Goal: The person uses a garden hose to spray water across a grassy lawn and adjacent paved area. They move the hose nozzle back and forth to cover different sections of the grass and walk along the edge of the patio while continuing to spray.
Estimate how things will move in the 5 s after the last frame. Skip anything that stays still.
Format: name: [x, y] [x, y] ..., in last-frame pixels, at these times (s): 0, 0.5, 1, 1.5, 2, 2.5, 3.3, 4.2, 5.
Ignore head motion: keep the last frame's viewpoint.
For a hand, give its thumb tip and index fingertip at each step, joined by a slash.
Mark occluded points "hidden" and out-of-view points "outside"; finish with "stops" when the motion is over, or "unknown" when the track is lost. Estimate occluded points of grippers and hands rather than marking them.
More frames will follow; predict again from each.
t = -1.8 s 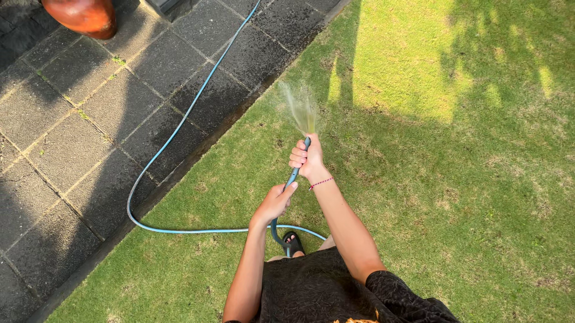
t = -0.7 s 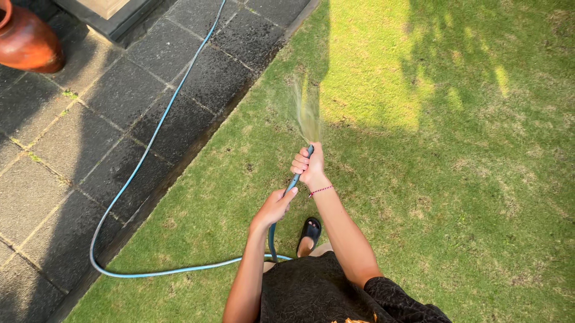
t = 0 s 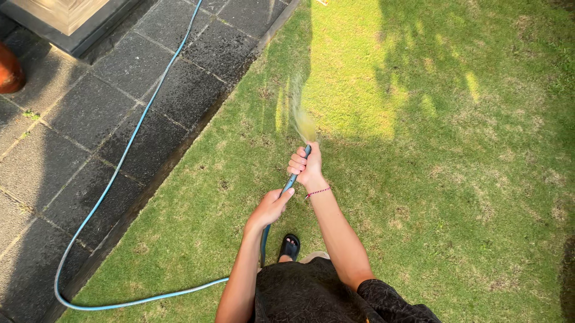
blue garden hose: [291, 181] [307, 177] [325, 182] [311, 171] [289, 164] [287, 166] [292, 176] [311, 188] [321, 193]
left hand: [292, 190]/[285, 204] [308, 186]/[299, 199] [324, 191]/[310, 202] [306, 181]/[293, 191] [289, 171]/[276, 180] [289, 175]/[278, 183] [293, 185]/[280, 191] [311, 197]/[297, 203] [320, 200]/[307, 208]
right hand: [308, 141]/[307, 156] [332, 139]/[329, 154] [360, 151]/[352, 164] [343, 143]/[330, 155] [330, 135]/[314, 150] [328, 138]/[312, 152] [335, 150]/[317, 163] [357, 165]/[340, 177] [367, 168]/[349, 181]

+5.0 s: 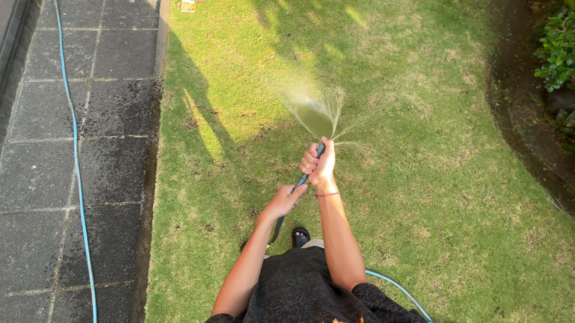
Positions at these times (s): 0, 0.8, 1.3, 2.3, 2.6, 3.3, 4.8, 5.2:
blue garden hose: [302, 180] [254, 183] [225, 192] [186, 208] [185, 210] [194, 192] [275, 125] [272, 121]
left hand: [305, 187]/[298, 200] [259, 189]/[257, 203] [231, 199]/[228, 215] [195, 213]/[196, 227] [194, 214]/[193, 229] [205, 197]/[200, 213] [282, 133]/[272, 147] [277, 129]/[266, 142]
right hand: [326, 136]/[319, 156] [264, 135]/[263, 155] [226, 145]/[228, 164] [180, 159]/[184, 176] [179, 161]/[183, 178] [185, 143]/[190, 160] [288, 82]/[286, 97] [294, 81]/[290, 96]

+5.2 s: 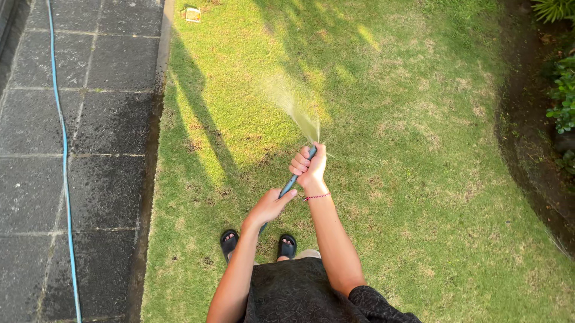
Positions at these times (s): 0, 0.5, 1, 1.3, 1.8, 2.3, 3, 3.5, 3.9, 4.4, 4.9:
blue garden hose: [289, 184] [254, 175] [218, 161] [201, 159] [190, 162] [185, 173] [161, 186] [155, 187] [160, 184] [186, 182] [222, 185]
left hand: [295, 193]/[282, 205] [258, 183]/[246, 197] [217, 167]/[213, 185] [203, 167]/[199, 184] [193, 169]/[191, 186] [195, 180]/[186, 195] [168, 193]/[166, 207] [163, 192]/[161, 207] [168, 191]/[165, 205] [191, 190]/[184, 204] [225, 194]/[216, 206]
right hand: [316, 141]/[311, 158] [283, 136]/[275, 151] [239, 118]/[231, 136] [216, 116]/[212, 132] [202, 116]/[198, 133] [195, 121]/[193, 139] [162, 136]/[164, 152] [156, 136]/[158, 152] [163, 134]/[165, 150] [201, 135]/[198, 150] [247, 142]/[242, 157]

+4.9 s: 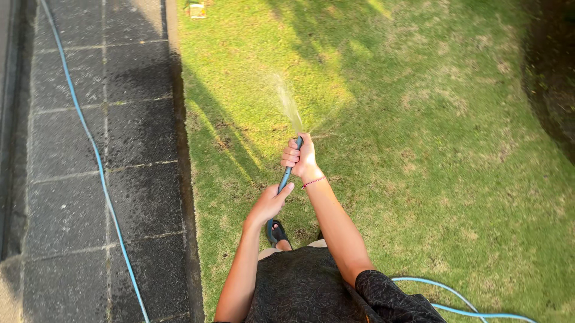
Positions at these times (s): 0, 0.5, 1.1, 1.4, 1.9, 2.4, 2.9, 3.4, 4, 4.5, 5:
blue garden hose: [285, 178] [323, 180] [363, 183] [373, 184] [383, 182] [397, 188] [396, 195] [377, 202] [351, 204] [336, 199] [342, 213]
left hand: [292, 185]/[283, 199] [331, 189]/[319, 201] [370, 194]/[352, 202] [379, 195]/[361, 203] [389, 193]/[370, 202] [402, 205]/[379, 205] [398, 212]/[378, 209] [378, 217]/[357, 214] [353, 219]/[335, 217] [339, 218]/[320, 213] [342, 230]/[322, 222]
right hand: [300, 132]/[299, 148] [345, 140]/[342, 154] [390, 150]/[384, 164] [399, 149]/[395, 164] [415, 149]/[409, 163] [437, 157]/[427, 172] [445, 170]/[431, 184] [430, 183]/[414, 196] [403, 187]/[386, 198] [382, 174]/[370, 189] [399, 206]/[379, 214]

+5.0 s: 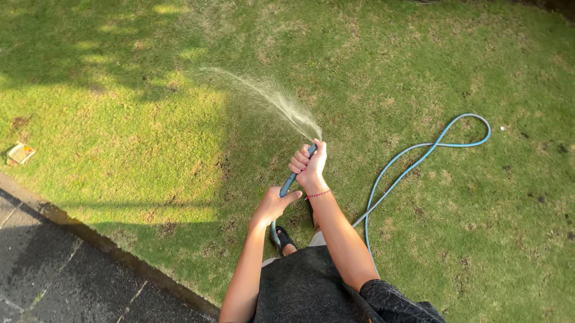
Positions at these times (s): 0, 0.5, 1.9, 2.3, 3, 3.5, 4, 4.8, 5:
blue garden hose: [288, 183] [311, 182] [376, 160] [364, 149] [330, 114] [299, 97] [288, 89] [322, 42] [336, 31]
left hand: [301, 194]/[283, 203] [319, 196]/[303, 202] [381, 172]/[366, 181] [370, 159]/[357, 170] [341, 123]/[326, 136] [310, 115]/[295, 119] [304, 107]/[285, 109] [337, 60]/[320, 62] [350, 48]/[331, 50]
right hand: [317, 138]/[311, 157] [342, 141]/[334, 160] [413, 122]/[403, 139] [399, 105]/[391, 124] [361, 72]/[353, 90] [326, 50]/[320, 68] [300, 38]/[301, 58] outside/[337, 13] outside/[356, 4]

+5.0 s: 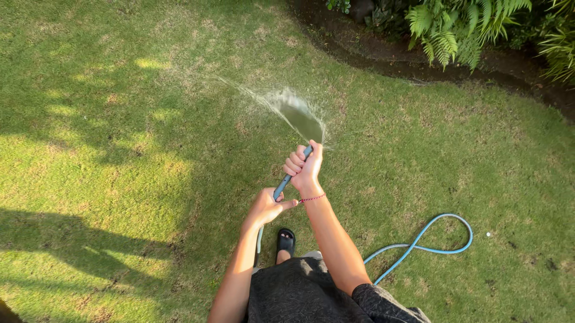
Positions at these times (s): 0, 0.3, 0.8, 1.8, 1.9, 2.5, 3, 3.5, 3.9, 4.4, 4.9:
blue garden hose: [282, 185] [301, 172] [289, 162] [205, 107] [197, 105] [175, 103] [169, 95] [201, 62] [216, 43] [229, 34] [221, 44]
left hand: [297, 204]/[275, 205] [312, 191]/[290, 191] [301, 178]/[279, 181] [222, 124]/[202, 129] [214, 120]/[194, 126] [194, 117]/[173, 124] [190, 108]/[171, 117] [218, 76]/[202, 84] [231, 54]/[215, 60] [241, 49]/[229, 55] [233, 53]/[221, 63]
right hand: [313, 138]/[307, 159] [339, 133]/[329, 150] [323, 118]/[316, 138] [228, 59]/[223, 79] [220, 57]/[214, 76] [190, 54]/[188, 74] [178, 45]/[179, 64] [210, 17]/[211, 34] [231, 1]/[230, 17] outside/[246, 9] [236, 7]/[235, 20]

